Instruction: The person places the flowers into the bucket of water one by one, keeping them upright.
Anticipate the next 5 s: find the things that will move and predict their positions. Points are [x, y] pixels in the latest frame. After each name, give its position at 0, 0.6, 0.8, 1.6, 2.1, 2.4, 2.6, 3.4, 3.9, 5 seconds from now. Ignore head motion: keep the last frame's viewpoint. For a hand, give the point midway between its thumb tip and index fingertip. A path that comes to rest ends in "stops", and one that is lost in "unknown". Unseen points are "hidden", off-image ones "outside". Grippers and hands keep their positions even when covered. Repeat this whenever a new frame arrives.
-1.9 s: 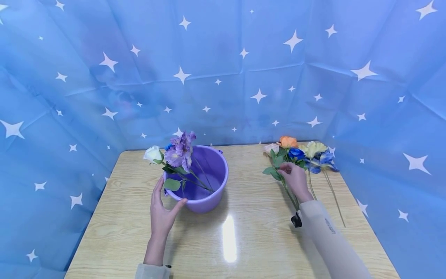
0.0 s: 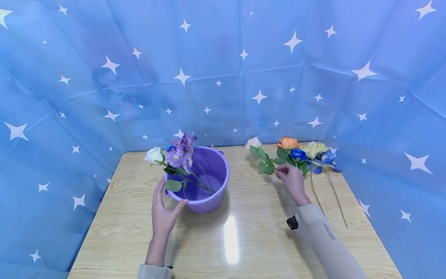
pale pink rose: [254, 144] [233, 120] [215, 111] [187, 74] [186, 119] [186, 129] [189, 133] [204, 133] stops
right hand: [281, 171] [260, 154] [250, 147] [211, 132] [210, 161] [211, 166] [212, 169] [213, 168] [223, 157] [263, 155]

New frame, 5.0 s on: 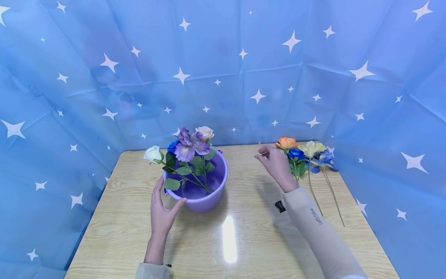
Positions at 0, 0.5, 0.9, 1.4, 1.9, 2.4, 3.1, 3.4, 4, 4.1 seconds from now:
orange rose: [286, 143] [286, 143] [286, 143] [286, 143] [288, 145] [280, 145] [275, 126] [269, 113] [232, 88] [226, 84]
right hand: [262, 154] [280, 159] [291, 163] [295, 171] [298, 178] [296, 180] [291, 165] [284, 157] [253, 140] [249, 138]

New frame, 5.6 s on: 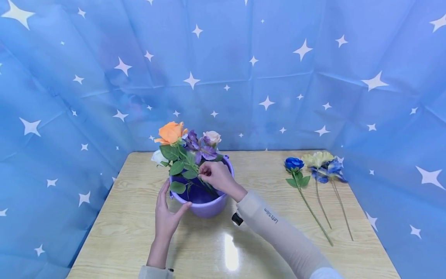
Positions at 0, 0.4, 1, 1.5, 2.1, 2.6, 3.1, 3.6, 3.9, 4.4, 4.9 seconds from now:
orange rose: [171, 133] [176, 144] [164, 148] stops
blue rose: [293, 164] [293, 164] [293, 164] [293, 164] [293, 164] [293, 164] [293, 164] [293, 164] [295, 165] [290, 161] [274, 142]
right hand: [205, 176] [206, 183] [205, 177] [227, 160] [272, 154] [299, 161] [307, 178] [307, 191] [306, 192] [301, 186] [289, 170]

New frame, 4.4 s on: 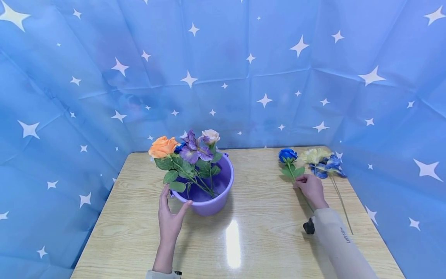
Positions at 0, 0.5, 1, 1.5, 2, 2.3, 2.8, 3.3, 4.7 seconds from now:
blue rose: [288, 156] [272, 138] [234, 110] [184, 90] [160, 99] [175, 121] [185, 141] [183, 146] [182, 146]
right hand: [301, 182] [288, 166] [255, 143] [213, 130] [190, 139] [195, 155] [202, 171] [204, 171] [306, 161]

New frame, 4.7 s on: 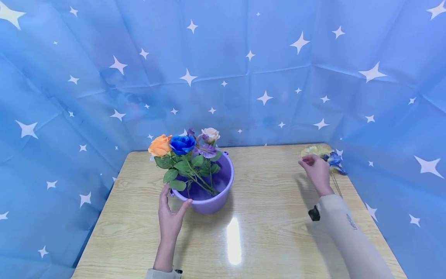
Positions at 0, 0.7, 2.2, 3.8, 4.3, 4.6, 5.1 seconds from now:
pale yellow iris: [314, 151] [308, 153] [219, 88] [195, 166] [168, 192] stops
left hand: [185, 192] [185, 192] [185, 192] [184, 192] [181, 192] [185, 197] [204, 209]
right hand: [306, 159] [318, 182] [236, 131] [215, 173] [239, 155] [270, 149] [298, 159]

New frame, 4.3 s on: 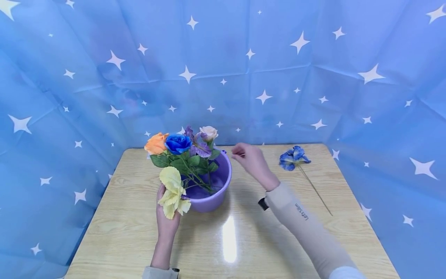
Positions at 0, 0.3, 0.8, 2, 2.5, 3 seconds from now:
blue iris: [293, 157] [293, 157] [293, 157] [290, 141] [254, 110] [192, 100]
left hand: [179, 191] [183, 196] [201, 208] [183, 194] [190, 200] [189, 200]
right hand: [237, 154] [268, 149] [295, 159] [306, 167] [268, 142] [216, 136]

